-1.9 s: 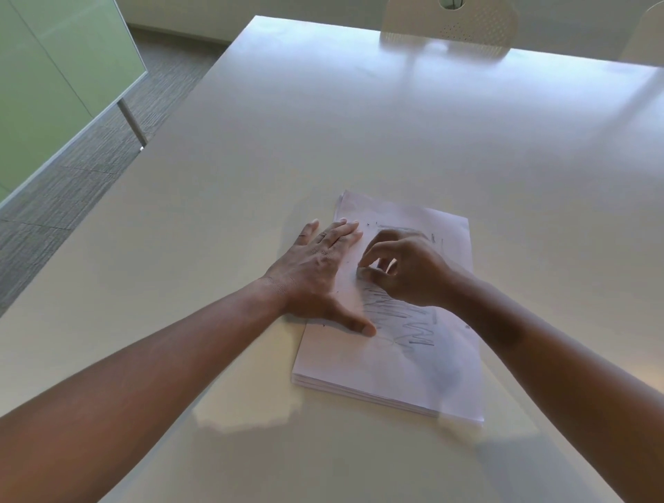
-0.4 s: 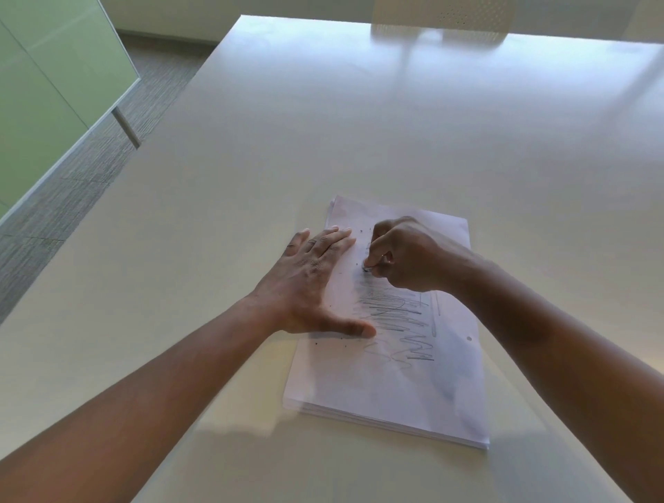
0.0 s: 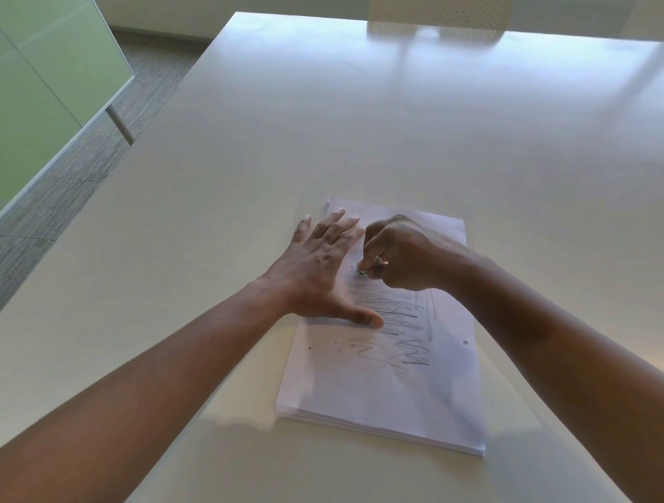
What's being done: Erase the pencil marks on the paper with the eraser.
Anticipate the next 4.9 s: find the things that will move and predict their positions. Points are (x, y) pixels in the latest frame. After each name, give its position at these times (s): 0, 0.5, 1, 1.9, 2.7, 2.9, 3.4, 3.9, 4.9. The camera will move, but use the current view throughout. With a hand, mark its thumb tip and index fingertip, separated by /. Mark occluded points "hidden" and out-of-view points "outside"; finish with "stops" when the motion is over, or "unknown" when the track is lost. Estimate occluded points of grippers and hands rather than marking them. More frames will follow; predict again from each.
small eraser: (361, 272) (371, 250) (367, 249) (365, 248) (361, 249) (369, 234) (363, 239) (362, 257) (370, 233)
right hand: (366, 266)/(355, 272) (375, 249)/(369, 249) (373, 251)/(370, 253) (371, 248)/(369, 250) (367, 252)/(367, 254) (373, 232)/(371, 233) (367, 241)/(366, 244) (370, 257)/(366, 260) (377, 231)/(371, 233)

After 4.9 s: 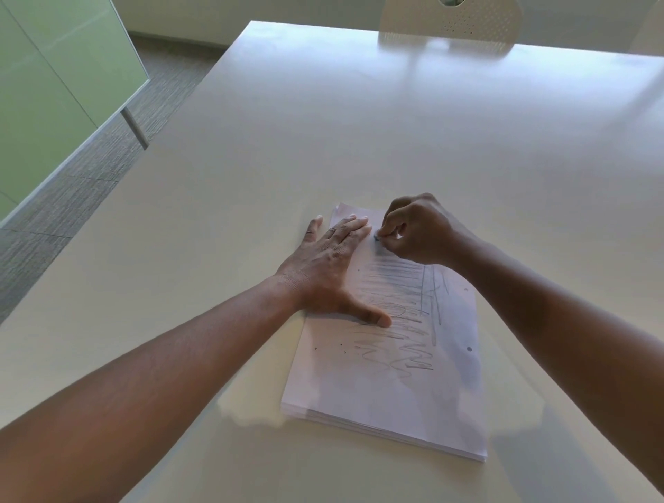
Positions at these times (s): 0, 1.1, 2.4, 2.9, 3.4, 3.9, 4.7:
small eraser: (377, 238) (378, 247) (376, 251) (371, 260) (367, 283) (364, 285) (365, 256)
right hand: (383, 236)/(378, 238) (383, 246)/(382, 248) (381, 253)/(378, 252) (377, 260)/(375, 261) (375, 284)/(371, 287) (373, 286)/(372, 288) (373, 258)/(370, 260)

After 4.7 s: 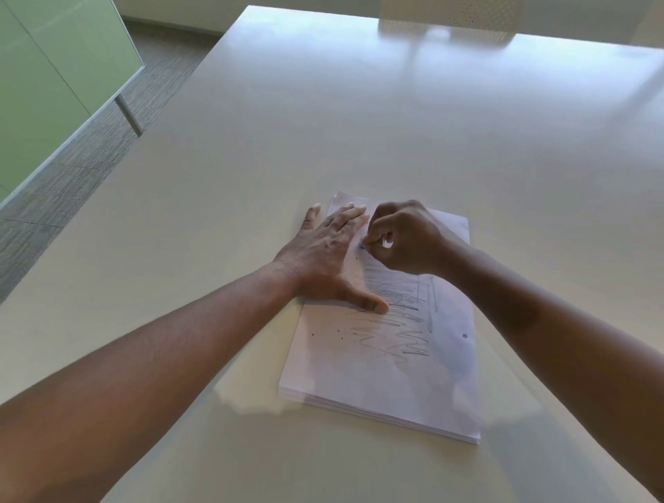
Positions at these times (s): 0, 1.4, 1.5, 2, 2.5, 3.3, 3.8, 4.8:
small eraser: (363, 245) (360, 267) (360, 278) (360, 256) (364, 240) (372, 266) stops
right hand: (371, 246)/(367, 249) (366, 268)/(366, 269) (366, 279)/(367, 280) (362, 259)/(363, 260) (368, 241)/(368, 243) (377, 270)/(380, 269) (377, 272)/(378, 272) (374, 271)/(376, 276)

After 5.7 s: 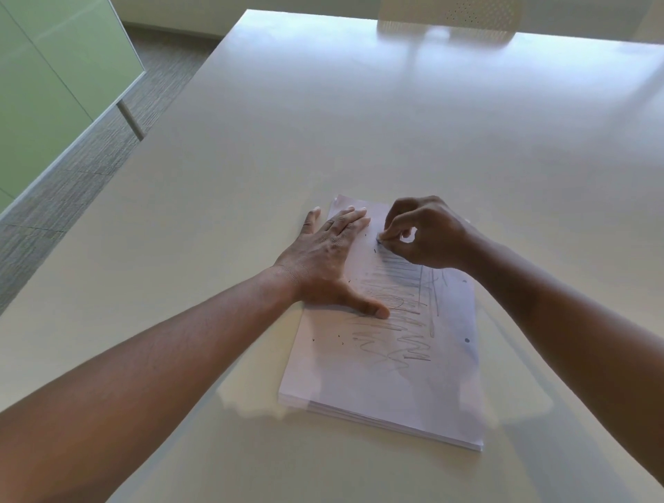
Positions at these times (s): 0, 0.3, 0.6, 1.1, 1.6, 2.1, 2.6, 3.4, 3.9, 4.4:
small eraser: (380, 240) (384, 229) (383, 243) (373, 232) (362, 246) (381, 247) (380, 253) (384, 225) (378, 271) (375, 270)
right hand: (383, 243)/(383, 243) (387, 230)/(387, 231) (390, 244)/(388, 243) (377, 231)/(376, 234) (368, 249)/(370, 250) (386, 248)/(388, 249) (387, 255)/(387, 255) (388, 225)/(385, 227) (382, 271)/(384, 274) (379, 271)/(381, 274)

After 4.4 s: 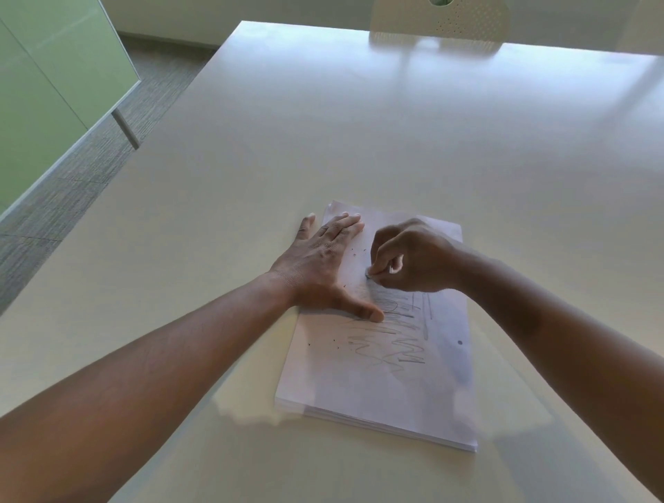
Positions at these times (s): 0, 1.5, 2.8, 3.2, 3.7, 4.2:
small eraser: (369, 274) (365, 268) (355, 303) (351, 301) (348, 295) (345, 279)
left hand: (380, 314)/(358, 218) (390, 335)/(358, 233) (386, 338)/(340, 239) stops
right hand: (373, 275)/(375, 278) (370, 268)/(361, 274) (365, 301)/(359, 307) (361, 302)/(360, 307) (355, 296)/(354, 301) (352, 280)/(354, 285)

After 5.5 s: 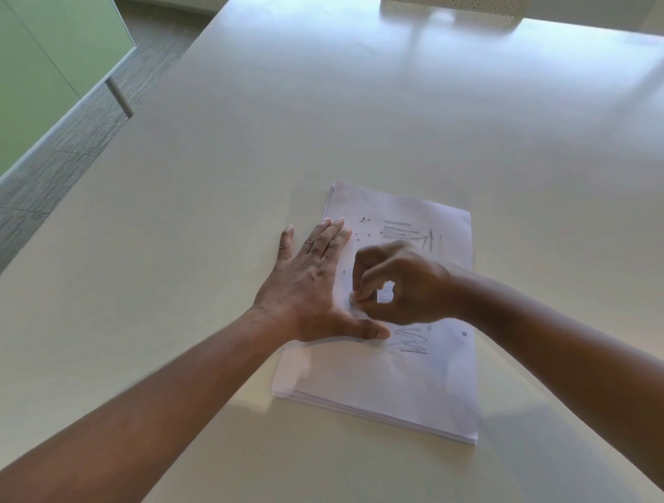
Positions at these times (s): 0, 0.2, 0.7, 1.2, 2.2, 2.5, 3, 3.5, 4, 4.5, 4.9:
small eraser: (354, 301) (355, 283) (362, 274) (362, 286) (367, 289) (371, 257) (371, 255) (366, 261) (363, 275) (364, 267) (369, 288)
right hand: (360, 302)/(364, 304) (363, 287)/(365, 289) (369, 279)/(369, 279) (368, 289)/(370, 289) (375, 295)/(374, 295) (377, 261)/(375, 262) (378, 260)/(373, 260) (374, 268)/(373, 270) (371, 276)/(370, 282) (370, 271)/(371, 272) (376, 291)/(374, 290)

